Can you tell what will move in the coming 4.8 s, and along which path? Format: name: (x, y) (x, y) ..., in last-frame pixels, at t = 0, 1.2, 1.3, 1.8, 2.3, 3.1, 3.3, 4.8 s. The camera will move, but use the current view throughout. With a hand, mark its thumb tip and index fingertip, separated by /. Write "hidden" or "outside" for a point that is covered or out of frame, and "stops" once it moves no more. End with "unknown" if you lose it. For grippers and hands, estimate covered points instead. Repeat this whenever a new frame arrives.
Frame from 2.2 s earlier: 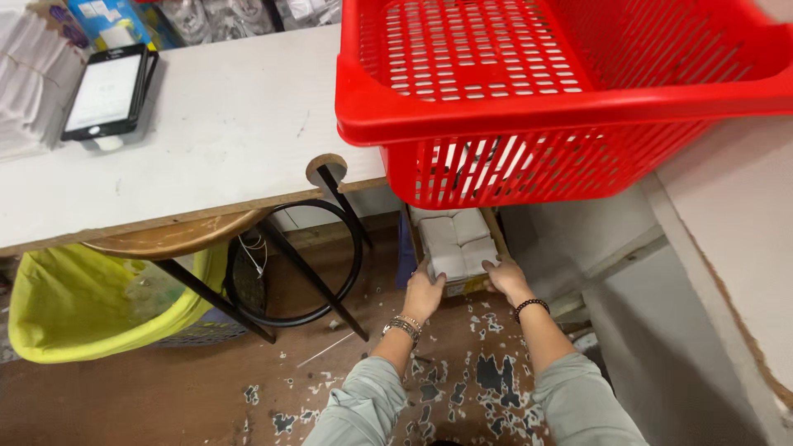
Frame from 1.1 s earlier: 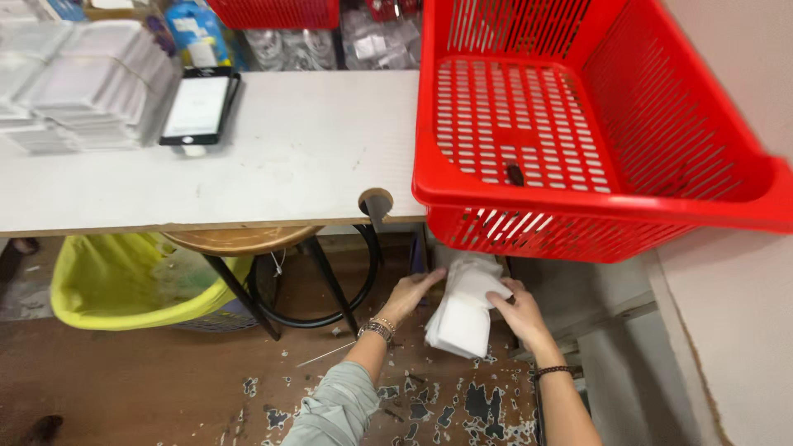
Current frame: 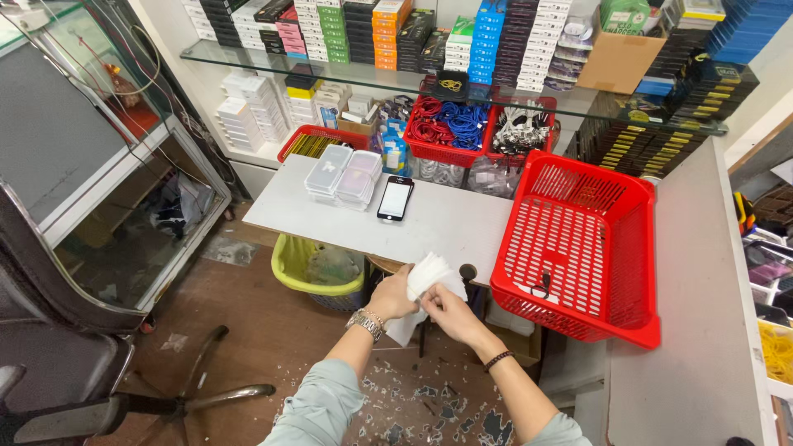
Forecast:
stack of white foam sleeves: (424, 295) (382, 161) (387, 161) (374, 147) (392, 182) (406, 168) (397, 177) (390, 154)
stack of black-edged screen protectors: (395, 199) (395, 199) (395, 199) (395, 199) (415, 206) (445, 216) (443, 213) (427, 163)
rubber band: (421, 299) hidden hidden (465, 108) hidden hidden hidden hidden
left hand: (419, 309)/(410, 265) (398, 219)/(408, 219) (397, 208)/(408, 214) (376, 187)/(388, 202) (406, 224)/(408, 237) (420, 216)/(418, 228) (408, 222)/(386, 204) (425, 208)/(420, 209)
right hand: (421, 301)/(426, 303) (440, 211)/(443, 213) (444, 190)/(447, 192) (465, 106)/(477, 105) (414, 233)/(414, 240) (449, 247)/(469, 250) (446, 245)/(471, 247) (455, 169)/(459, 160)

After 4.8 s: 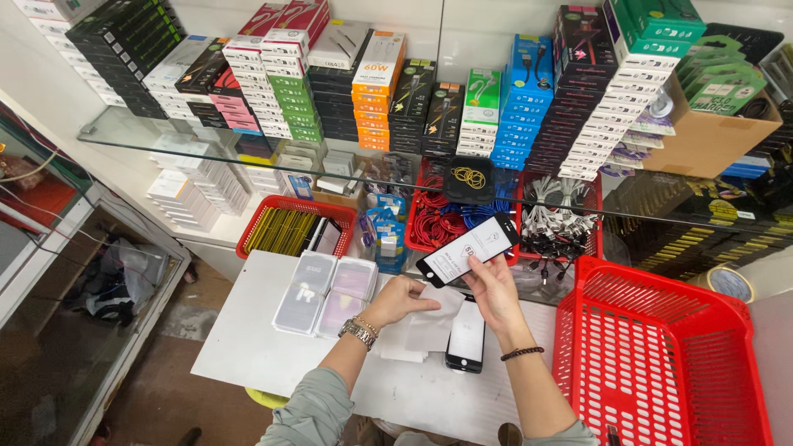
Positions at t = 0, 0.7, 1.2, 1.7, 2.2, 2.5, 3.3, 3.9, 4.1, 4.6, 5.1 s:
white-backed screen protector: (467, 249) (462, 252) (440, 272) (464, 283) (469, 326) (457, 322) (465, 337) (493, 336) (496, 343) stops
white foam sleeve: (429, 318) (421, 296) (434, 291) (464, 283) (469, 326) (457, 322) (465, 337) (493, 336) (496, 343) stops
white-backed 5D screen protector: hidden hidden hidden hidden hidden hidden hidden hidden hidden (457, 301) (488, 240)
left hand: (436, 306)/(429, 301) (434, 286)/(435, 285) (441, 261)/(445, 261) (453, 249)/(452, 249) (423, 340)/(422, 298) (415, 339)/(418, 297) (424, 375)/(444, 319) (391, 309)/(391, 275) (395, 298)/(394, 285) (421, 289)/(418, 287) (438, 288)/(430, 289)
right hand: (474, 260)/(477, 244) (473, 256)/(478, 237) (457, 237)/(458, 226) (464, 266)/(460, 261) (470, 300)/(459, 310) (461, 295)/(455, 303) (475, 318)/(462, 325) (477, 334)/(507, 309) (436, 326)/(469, 318) (463, 299)/(462, 288) (498, 248)/(505, 229)

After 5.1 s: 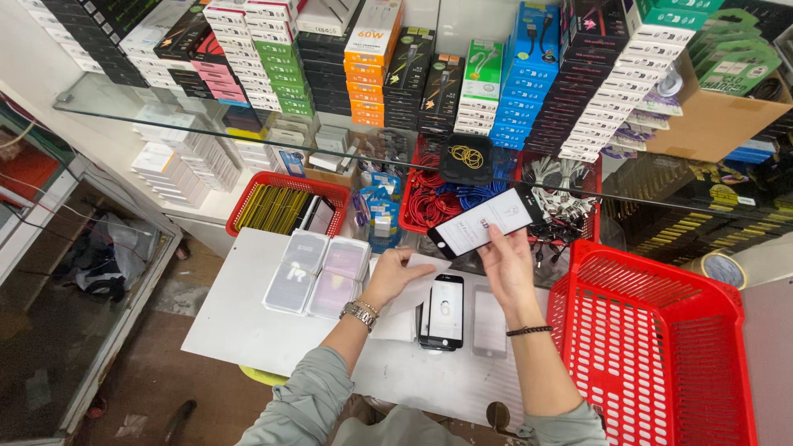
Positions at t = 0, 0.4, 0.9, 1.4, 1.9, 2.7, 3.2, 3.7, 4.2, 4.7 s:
white-backed 5D screen protector: (484, 222) (448, 231) (446, 259) (459, 292) (498, 303) (488, 321) (488, 321) (488, 321) (488, 321) hidden
white foam sleeve: (419, 282) (411, 296) (416, 303) (459, 292) (498, 303) (488, 321) (488, 321) (488, 321) (488, 321) hidden
screen protector marked 6: (445, 310) (445, 310) (445, 310) (445, 310) (445, 310) (458, 309) (480, 224) (469, 243) (477, 290) (487, 320)
white foam sleeve: hidden hidden hidden hidden hidden (400, 275) (428, 283) (424, 292) (477, 290) (487, 320)
left hand: (432, 269)/(424, 270) (439, 276)/(427, 267) (434, 269)/(435, 267) (445, 241)/(447, 242) (390, 300)/(383, 259) (400, 256)/(402, 258) (437, 273)/(431, 267) (439, 267)/(441, 269) (441, 255)/(431, 249) (385, 300)/(381, 274)
right hand: (494, 230)/(502, 211) (466, 227)/(469, 208) (465, 240)/(468, 221) (467, 277)/(482, 244) (469, 306)/(481, 295) (450, 309)/(468, 304) (485, 232)/(490, 214) (487, 234)/(497, 209) (488, 285)/(504, 261) (449, 303)/(471, 294)

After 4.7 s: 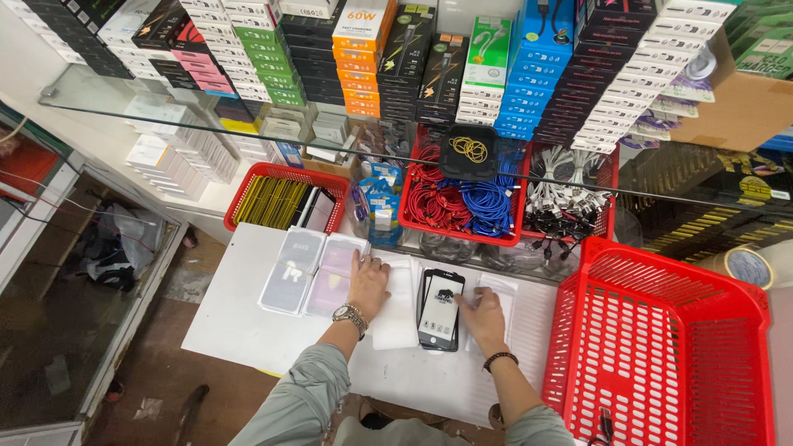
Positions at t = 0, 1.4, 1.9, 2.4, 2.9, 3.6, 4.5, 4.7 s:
screen protector with rhino logo: (441, 307) (477, 238) (443, 287) (498, 315) (497, 321) stops
white foam sleeve: hidden (417, 295) (442, 289) (498, 315) (497, 321) stops
screen protector with rhino logo: hidden (441, 306) (441, 306) (441, 306) (455, 303) (482, 223) (465, 263) (449, 287)
white foam sleeve: hidden hidden hidden hidden (403, 286) (436, 278) (442, 293) (449, 286)
left hand: (388, 293)/(385, 266) (437, 264)/(439, 261) (451, 240)/(454, 238) (390, 291)/(383, 259) (402, 267)/(397, 259) (450, 282)/(420, 278) (456, 257)/(461, 258) (457, 243)/(459, 245)
right hand: (454, 296)/(476, 287) (486, 230)/(494, 209) (461, 275)/(474, 235) (491, 308)/(496, 286) (448, 303)/(473, 294) (484, 235)/(491, 213) (497, 231)/(496, 211) (472, 279)/(486, 243)

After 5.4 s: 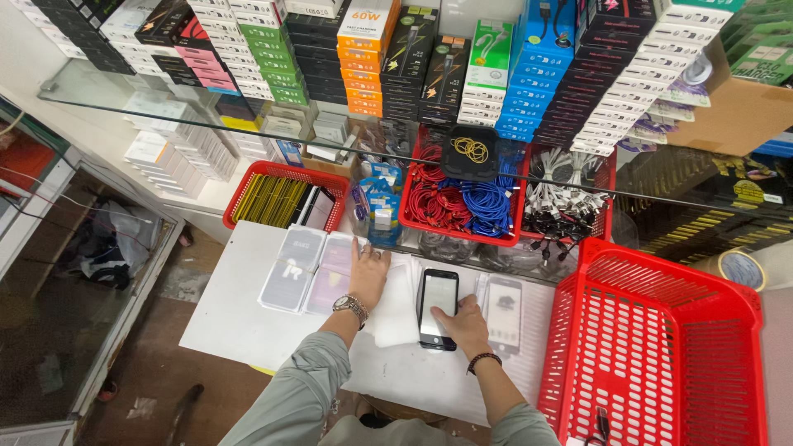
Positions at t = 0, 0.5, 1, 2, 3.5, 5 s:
clear black-edged screen protector: (439, 307) (454, 306) (498, 229) (470, 246) (498, 325) (498, 325)
white foam sleeve: hidden (402, 286) (414, 292) (423, 300) (498, 325) (498, 325)
clear black-edged screen protector: hidden hidden hidden hidden (452, 307) (460, 247)
left hand: (382, 274)/(386, 250) (407, 256)/(406, 251) (430, 272)/(413, 265) (450, 251)/(450, 250) (396, 255)/(390, 250) (434, 251)/(434, 252)
right hand: (430, 307)/(462, 299) (459, 303)/(469, 299) (504, 245)/(514, 239) (497, 211)/(502, 194) (452, 297)/(471, 289) (474, 242)/(478, 229)

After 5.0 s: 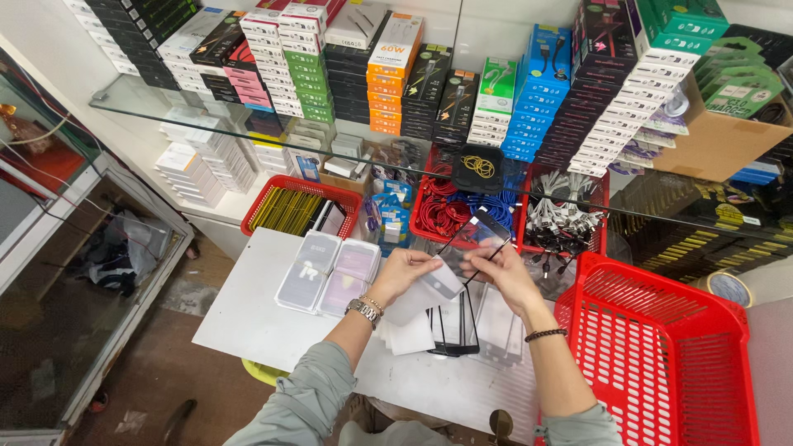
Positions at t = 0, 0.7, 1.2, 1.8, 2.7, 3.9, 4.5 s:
clear black-edged screen protector: (466, 254) (487, 295) (499, 325) (499, 325) (499, 325) (499, 325) hidden
white foam sleeve: (421, 292) (487, 295) (499, 325) (499, 325) (499, 325) (499, 325) hidden
clear black-edged screen protector: hidden hidden hidden (462, 332) (508, 254) (446, 282) (496, 327)
white foam sleeve: hidden hidden hidden hidden (429, 281) (446, 282) (496, 327)
left hand: (439, 263)/(439, 265) (446, 263)/(453, 244) (400, 306)/(385, 277) (386, 281)/(392, 276) (434, 264)/(414, 268) (455, 250)/(457, 253) (391, 307)/(386, 275)
right hand: (477, 256)/(481, 245) (500, 281)/(510, 263) (467, 306)/(484, 295) (440, 325)/(481, 294) (512, 251)/(514, 248) (476, 256)/(479, 237) (473, 322)/(485, 302)

